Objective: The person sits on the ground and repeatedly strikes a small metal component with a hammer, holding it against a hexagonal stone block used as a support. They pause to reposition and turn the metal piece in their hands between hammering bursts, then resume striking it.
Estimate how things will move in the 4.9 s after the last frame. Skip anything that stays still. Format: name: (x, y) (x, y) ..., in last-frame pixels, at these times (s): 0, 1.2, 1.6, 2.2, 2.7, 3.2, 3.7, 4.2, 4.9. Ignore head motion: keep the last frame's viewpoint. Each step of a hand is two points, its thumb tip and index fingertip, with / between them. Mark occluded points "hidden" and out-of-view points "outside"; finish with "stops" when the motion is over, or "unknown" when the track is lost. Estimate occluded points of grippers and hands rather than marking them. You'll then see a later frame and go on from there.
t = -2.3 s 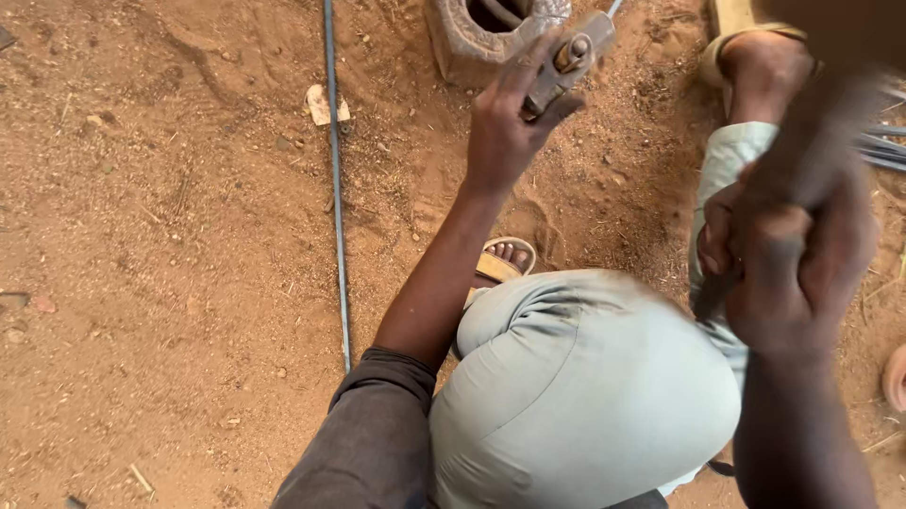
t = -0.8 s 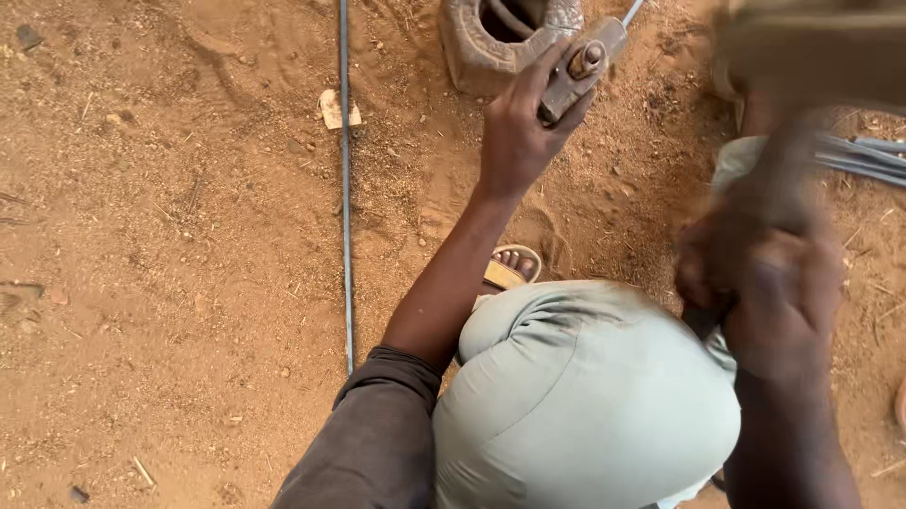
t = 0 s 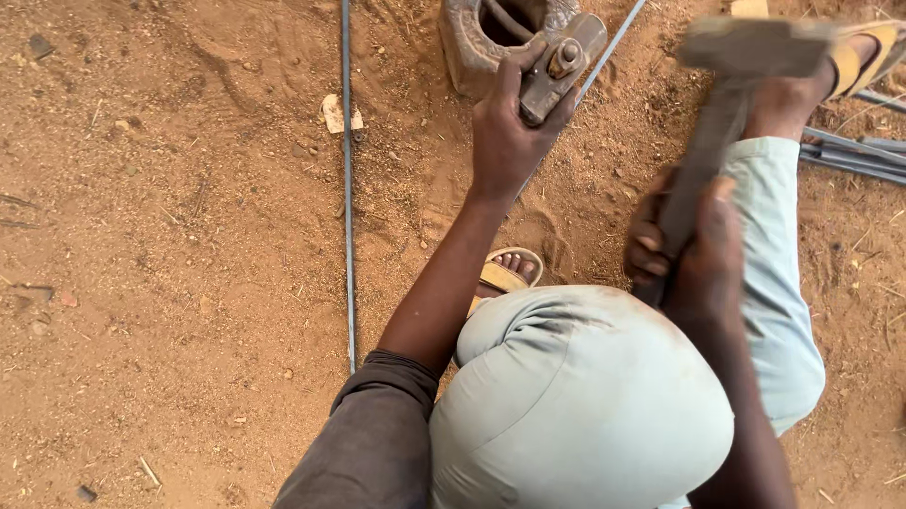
small hammer with dark metal handle: (715, 127) (689, 126) (717, 129) (765, 143) outside (824, 152) (749, 153) (676, 169) (692, 161)
large hammer with wooden handle: (562, 66) (583, 64) (588, 61) (594, 61) (598, 66) (605, 69) (596, 72) (571, 58) (570, 55)
left hand: (575, 94)/(542, 50) (594, 90)/(554, 40) (602, 92)/(564, 42) (604, 90)/(563, 36) (605, 94)/(572, 45) (616, 99)/(579, 45) (603, 102)/(569, 52) (583, 83)/(545, 35) (587, 86)/(546, 36)
right hand: (734, 180)/(660, 187) (671, 172)/(616, 195) (689, 173)/(625, 193) (720, 176)/(656, 194) (825, 215)/(800, 174) (744, 205)/(723, 205) (712, 201)/(701, 207) (664, 201)/(647, 217) (690, 221)/(673, 226)

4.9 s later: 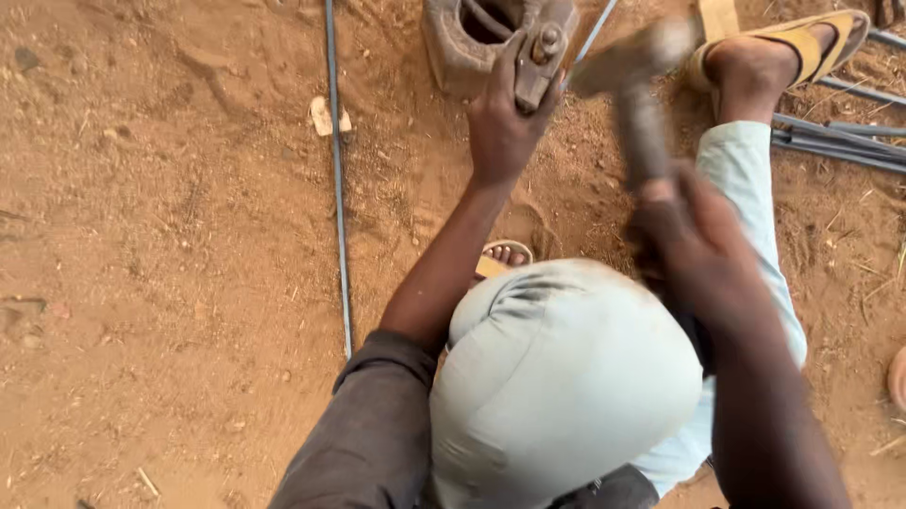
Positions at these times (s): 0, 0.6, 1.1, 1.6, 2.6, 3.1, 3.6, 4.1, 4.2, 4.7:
small hammer with dark metal handle: (641, 127) (658, 110) (625, 136) (613, 196) (577, 233) stops
large hammer with wooden handle: (544, 52) (572, 74) (570, 74) (560, 97) (548, 123) (559, 131) (552, 129) (560, 135) (561, 133) (575, 147)
left hand: (561, 81)/(520, 35) (580, 103)/(547, 57) (574, 105)/(540, 58) (569, 119)/(551, 74) (556, 150)/(534, 95) (565, 158)/(546, 104) (560, 156)/(538, 103) (565, 162)/(545, 110) (564, 160)/(544, 109) (575, 176)/(558, 125)
right hand: (658, 198)/(644, 206) (669, 170)/(648, 183) (643, 182)/(622, 202) (592, 220)/(590, 234) unknown

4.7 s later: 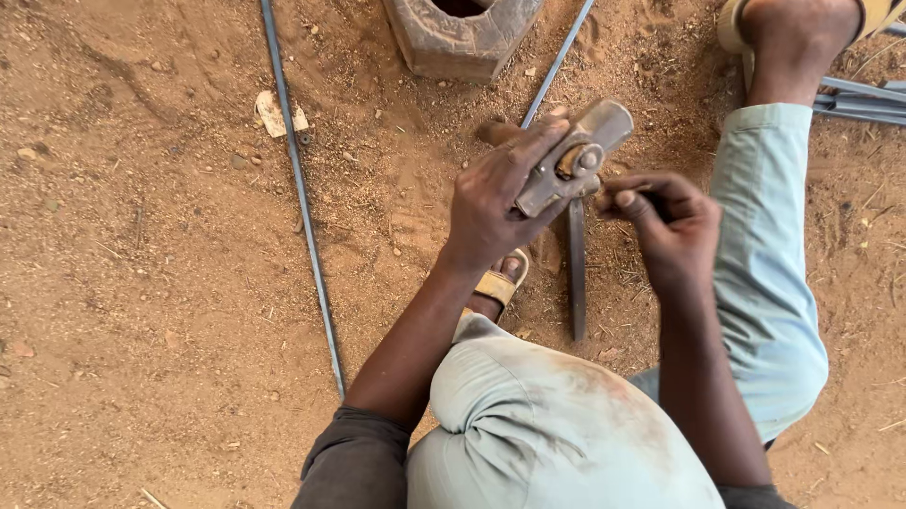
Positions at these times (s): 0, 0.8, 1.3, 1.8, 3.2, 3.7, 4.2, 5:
small hammer with dark metal handle: (576, 254) (576, 254) (576, 254) (576, 254) (576, 254) (576, 219) (587, 212) (684, 172)
large hammer with wooden handle: (575, 158) (585, 176) (581, 160) (572, 148) (553, 89) (580, 69) (573, 70) (589, 81)
left hand: (575, 193)/(552, 132) (586, 211)/(574, 148) (589, 197)/(576, 127) (583, 186)/(566, 112) (565, 81)/(564, 52) (552, 77)/(554, 71) (546, 73)/(550, 75) (570, 80)/(572, 79)
right hand: (623, 190)/(619, 186) (657, 190)/(662, 185) (595, 158)/(591, 157) (586, 145)/(579, 145) (577, 77)/(568, 41) (605, 210)/(608, 206) (581, 239)/(601, 241) (663, 239)/(657, 255)

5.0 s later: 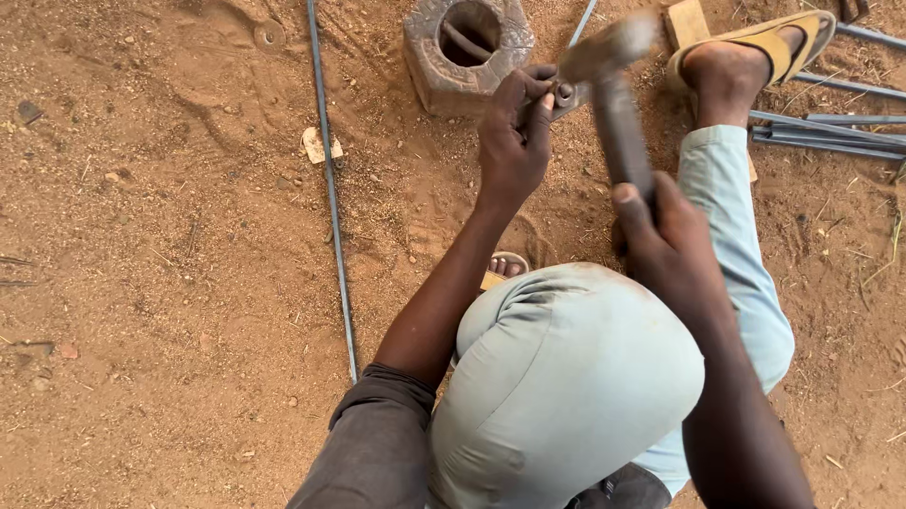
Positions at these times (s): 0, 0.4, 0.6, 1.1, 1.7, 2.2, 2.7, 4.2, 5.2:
small hammer with dark metal handle: (617, 120) (677, 105) (627, 121) (649, 122) (695, 118) (706, 120) (742, 114) (691, 102) (821, 131)
left hand: (547, 97)/(548, 95) (555, 95)/(556, 93) (553, 98)/(558, 98) (560, 98)/(565, 95) (566, 128)/(557, 86) (563, 132)/(547, 83) (573, 134)/(547, 81) (579, 106)/(547, 73) (568, 111)/(535, 85)
right hand: (615, 180)/(617, 205) (658, 182)/(654, 194) (636, 178)/(645, 204) (653, 188)/(655, 202) (696, 189)/(688, 204) (706, 184)/(696, 192) (746, 181)/(731, 192) (683, 189)/(671, 186) (780, 205)/(752, 206)

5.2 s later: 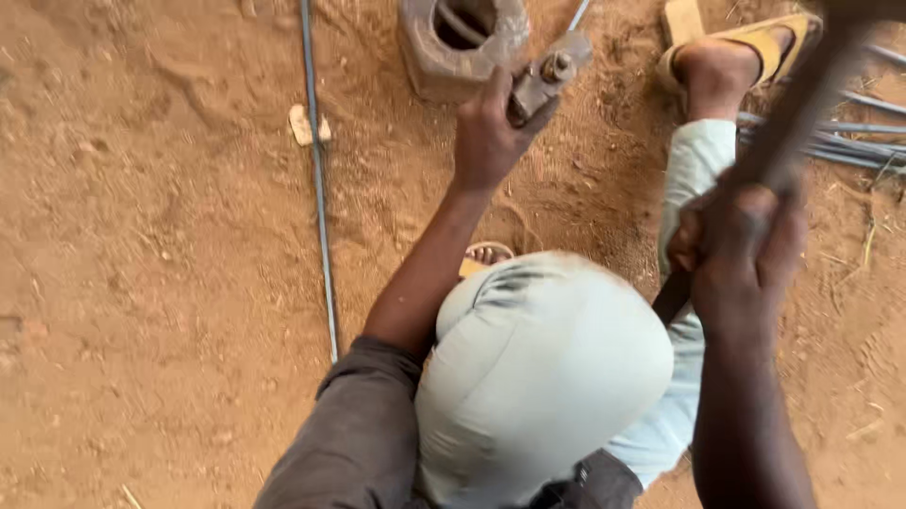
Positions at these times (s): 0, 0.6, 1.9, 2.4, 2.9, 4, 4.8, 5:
small hammer with dark metal handle: (793, 120) (779, 169) (642, 126) (626, 122) (644, 126) (768, 158) (606, 143) (764, 178)
large hammer with wooden handle: (551, 76) (559, 80) (562, 78) (563, 93) (569, 99) (555, 85) (564, 92) (565, 96)
left hand: (555, 96)/(523, 68) (561, 101)/(526, 76) (565, 99)/(530, 67) (574, 108)/(541, 76) (573, 117)/(542, 86) (557, 104)/(524, 79) (575, 107)/(541, 77) (570, 124)/(539, 94)
right hand: (750, 192)/(725, 194) (741, 219)/(733, 179) (651, 198)/(644, 197) (639, 178)/(617, 191) (656, 190)/(641, 209) (731, 228)/(682, 216) (622, 195)/(605, 214) (734, 237)/(686, 226)

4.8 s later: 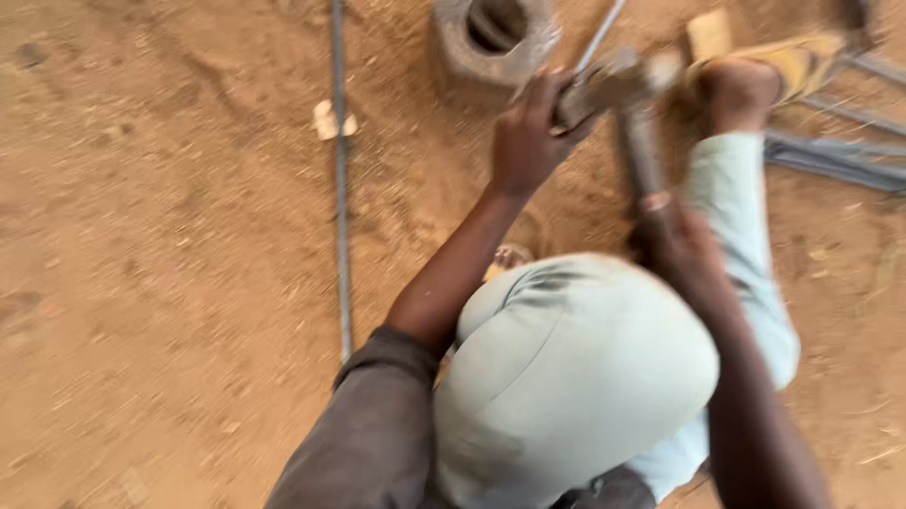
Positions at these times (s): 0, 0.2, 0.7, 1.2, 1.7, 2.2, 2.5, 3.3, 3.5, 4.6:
small hammer with dark metal handle: (640, 141) (815, 178) (810, 163) (782, 155) (733, 137) (650, 181) (597, 234) (572, 248) stops
large hammer with wooden handle: (592, 93) (593, 97) (595, 99) (584, 97) (590, 100) (587, 101) (558, 156) (562, 205) (562, 188) (543, 164)
left hand: (603, 109)/(569, 78) (596, 125)/(567, 95) (598, 125)/(567, 97) (584, 126)/(554, 98) (591, 123)/(560, 91) (590, 132)/(561, 96) (554, 185)/(531, 143) (555, 243)/(541, 206) (561, 224)/(539, 183) (546, 195)/(514, 159)
right hand: (652, 197)/(631, 217) (776, 239)/(720, 229) (735, 227)/(695, 234) (756, 235)/(701, 244) (731, 226)/(674, 240) (645, 237)/(622, 251) (580, 261)/(578, 273) (556, 230)/(582, 200) (559, 207)/(581, 182) (536, 180)/(566, 154)

